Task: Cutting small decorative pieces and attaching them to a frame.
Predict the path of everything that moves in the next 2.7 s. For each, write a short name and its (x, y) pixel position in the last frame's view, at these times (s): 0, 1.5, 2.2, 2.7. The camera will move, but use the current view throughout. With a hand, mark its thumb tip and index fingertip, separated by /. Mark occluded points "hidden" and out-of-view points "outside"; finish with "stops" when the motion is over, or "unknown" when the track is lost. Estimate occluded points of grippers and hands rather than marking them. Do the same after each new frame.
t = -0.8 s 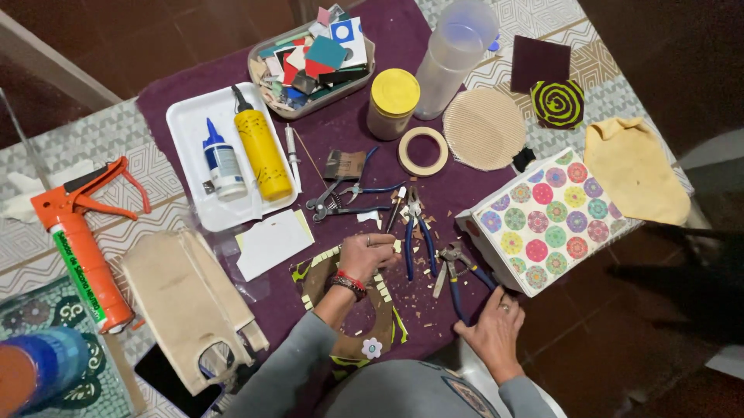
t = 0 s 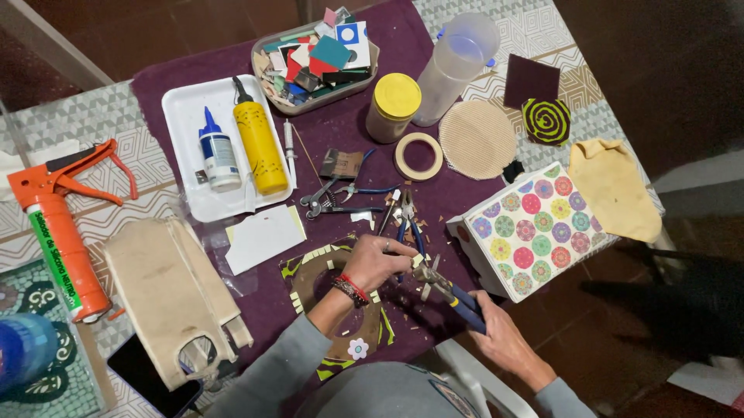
right hand: (472, 326)/(467, 306) (477, 312)/(473, 304) (469, 314)/(468, 291) (476, 319)/(468, 292)

